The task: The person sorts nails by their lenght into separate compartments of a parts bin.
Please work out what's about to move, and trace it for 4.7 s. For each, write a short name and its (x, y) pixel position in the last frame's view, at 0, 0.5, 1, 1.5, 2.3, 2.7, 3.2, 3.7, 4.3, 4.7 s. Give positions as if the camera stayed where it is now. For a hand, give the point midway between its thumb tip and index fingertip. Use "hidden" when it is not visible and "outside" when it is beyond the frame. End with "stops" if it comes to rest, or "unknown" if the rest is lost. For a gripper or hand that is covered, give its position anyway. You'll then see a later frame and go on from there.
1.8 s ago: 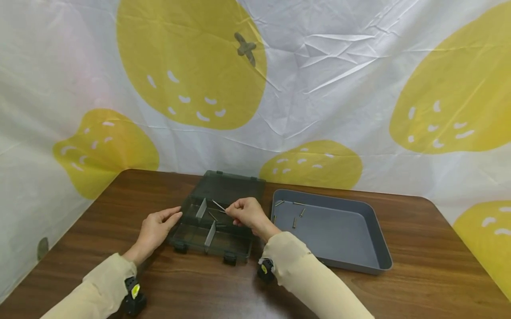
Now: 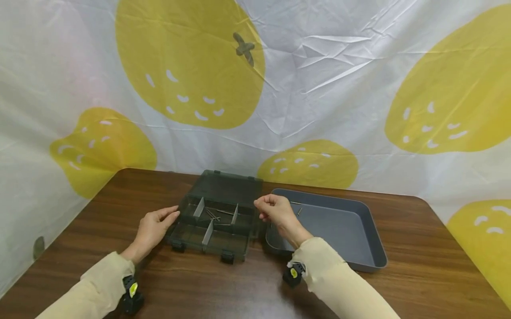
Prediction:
right hand: (258, 202) (289, 208) (294, 215) (294, 219) (292, 223) (292, 224) (292, 225) (293, 224) (293, 222) (291, 217)

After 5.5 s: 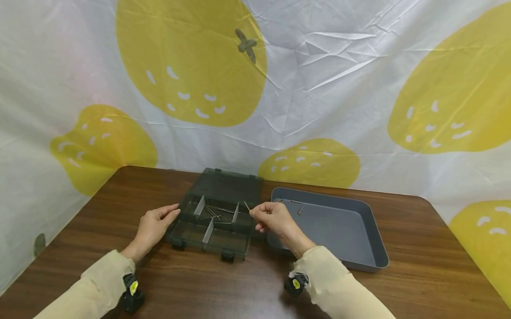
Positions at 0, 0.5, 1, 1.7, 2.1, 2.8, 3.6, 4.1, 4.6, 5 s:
short brass nail: (248, 206) (227, 215) (221, 220) (220, 223) (220, 224) (222, 242) stops
right hand: (254, 211) (236, 217) (230, 222) (229, 225) (229, 224) (239, 214) (278, 210) (276, 214) stops

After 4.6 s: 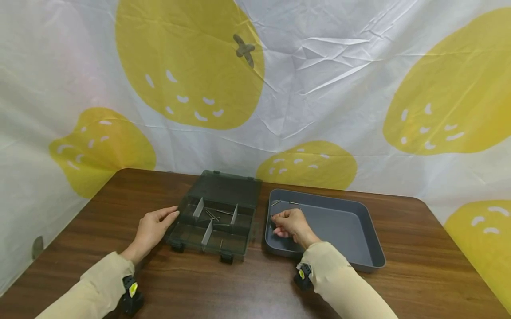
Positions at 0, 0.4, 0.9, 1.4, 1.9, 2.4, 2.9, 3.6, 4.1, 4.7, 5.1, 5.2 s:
short brass nail: (271, 221) (271, 221) (271, 221) (269, 220) (270, 219) (271, 219) (273, 210) (245, 211) (227, 222) (224, 229) (223, 231) (213, 241)
right hand: (274, 217) (273, 218) (273, 218) (272, 217) (272, 217) (273, 218) (274, 210) (249, 211) (232, 221) (229, 227) stops

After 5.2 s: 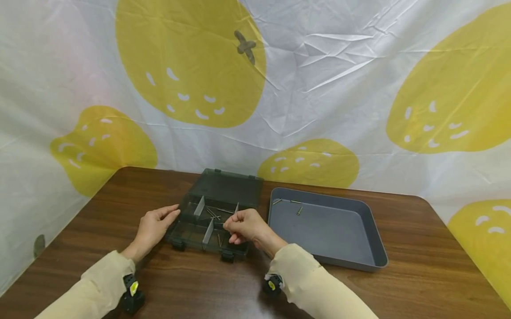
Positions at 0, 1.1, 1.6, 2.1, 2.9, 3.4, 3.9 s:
right hand: (229, 224) (287, 188) (304, 189) (304, 194) (300, 204) stops

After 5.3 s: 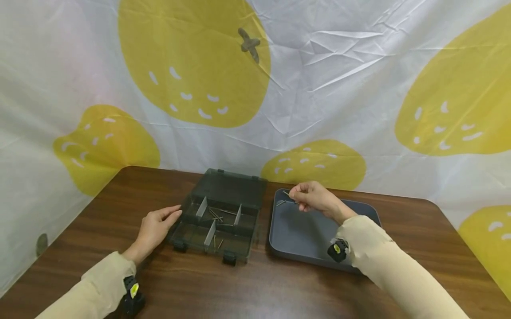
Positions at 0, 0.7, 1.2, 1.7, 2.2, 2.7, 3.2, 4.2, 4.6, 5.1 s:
short brass nail: (287, 193) (243, 212) (226, 225) (225, 229) (216, 242) stops
right hand: (291, 194) (250, 213) (235, 224) (233, 227) (233, 229) (240, 220) (277, 191) (307, 200) stops

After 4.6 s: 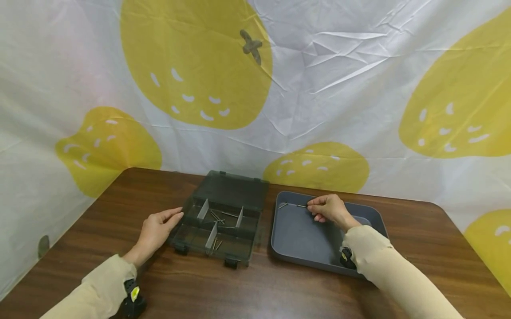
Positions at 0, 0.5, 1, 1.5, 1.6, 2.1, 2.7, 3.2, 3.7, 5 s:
silver nail: (303, 206) (302, 206) (302, 209) (301, 211) (300, 211) (300, 211) (300, 209) (298, 202) (290, 193) (238, 218)
right hand: (308, 204) (307, 205) (306, 207) (305, 211) (305, 211) (305, 211) (305, 209) (304, 202) (296, 196) (249, 220)

